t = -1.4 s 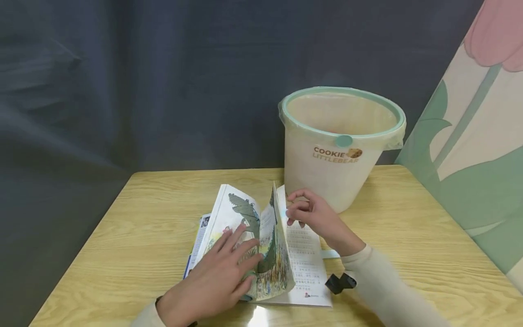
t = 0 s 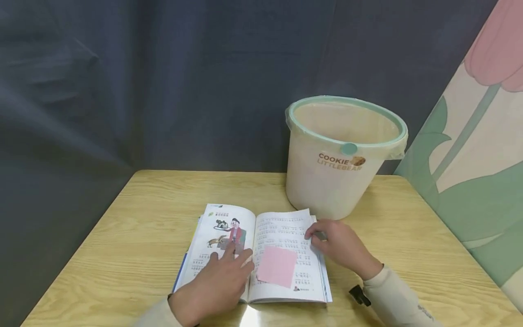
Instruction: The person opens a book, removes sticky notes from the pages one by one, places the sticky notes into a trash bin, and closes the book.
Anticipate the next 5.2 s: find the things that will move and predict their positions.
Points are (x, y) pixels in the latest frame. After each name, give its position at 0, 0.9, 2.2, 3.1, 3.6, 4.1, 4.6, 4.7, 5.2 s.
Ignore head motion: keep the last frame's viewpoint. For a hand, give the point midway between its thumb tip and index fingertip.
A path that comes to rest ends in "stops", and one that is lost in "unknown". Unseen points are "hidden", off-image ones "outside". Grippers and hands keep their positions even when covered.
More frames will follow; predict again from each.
pink square sticky note: (277, 267) (277, 267) (283, 266) (283, 262) (286, 261) (287, 263) (287, 263) (288, 262) (295, 259)
left hand: (253, 274) (261, 281) (273, 280) (271, 284) stops
right hand: (316, 238) (310, 238) (287, 274) (288, 266) (291, 263) (284, 265) (290, 263) (291, 262) (300, 257)

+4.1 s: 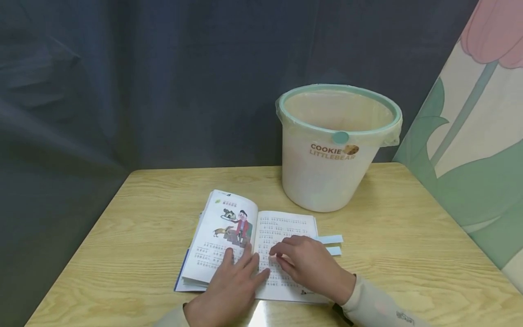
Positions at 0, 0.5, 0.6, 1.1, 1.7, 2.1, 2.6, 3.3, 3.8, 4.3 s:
pink square sticky note: (278, 257) (278, 258) (279, 257) (286, 253) (294, 251) (298, 247) (303, 238) (302, 227) (300, 216) (297, 219)
right hand: (280, 259) (285, 256) (286, 255) (295, 250) (306, 244) (310, 237) (316, 229) (316, 220) (318, 213) (319, 220)

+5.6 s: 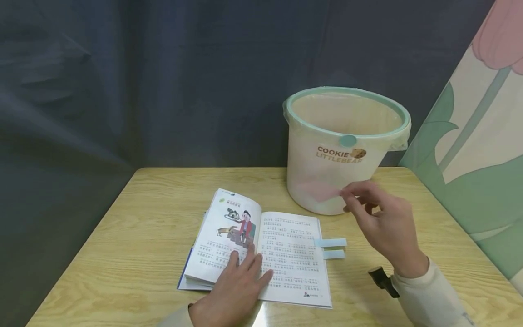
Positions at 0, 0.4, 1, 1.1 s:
pink square sticky note: (319, 191) (333, 174) (359, 141) (363, 135)
right hand: (351, 195) (361, 183) unknown

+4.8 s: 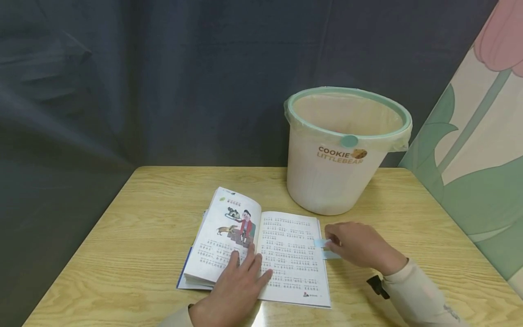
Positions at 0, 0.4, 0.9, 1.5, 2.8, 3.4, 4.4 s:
light blue sticky tab: (324, 243) (321, 243) (319, 245) (315, 249) (307, 236) (308, 233) (322, 204)
right hand: (335, 246) (331, 246) (326, 249) (321, 254) (322, 236) (325, 232) (344, 207)

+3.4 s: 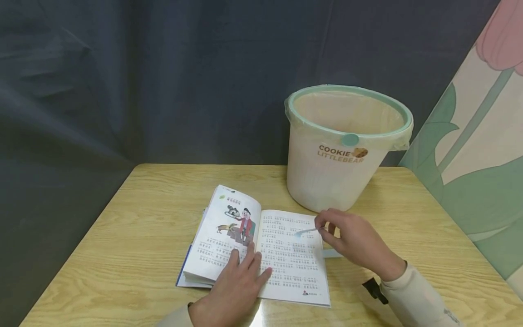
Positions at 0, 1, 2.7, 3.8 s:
light blue sticky tab: (308, 232) (323, 202) hidden (381, 139)
right hand: (325, 231) (344, 206) unknown

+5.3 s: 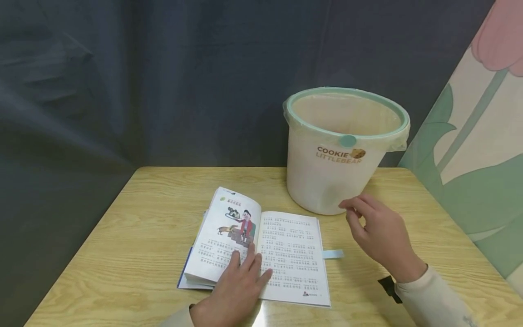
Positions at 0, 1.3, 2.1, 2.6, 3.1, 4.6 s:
light blue sticky tab: (333, 254) (330, 251) (331, 240) (331, 238) (326, 231) (321, 245)
left hand: (271, 279) (271, 278) (270, 276) (270, 275) (261, 266) (265, 279)
right hand: (352, 210) (331, 252) (327, 243) (325, 233) (321, 227) (322, 247)

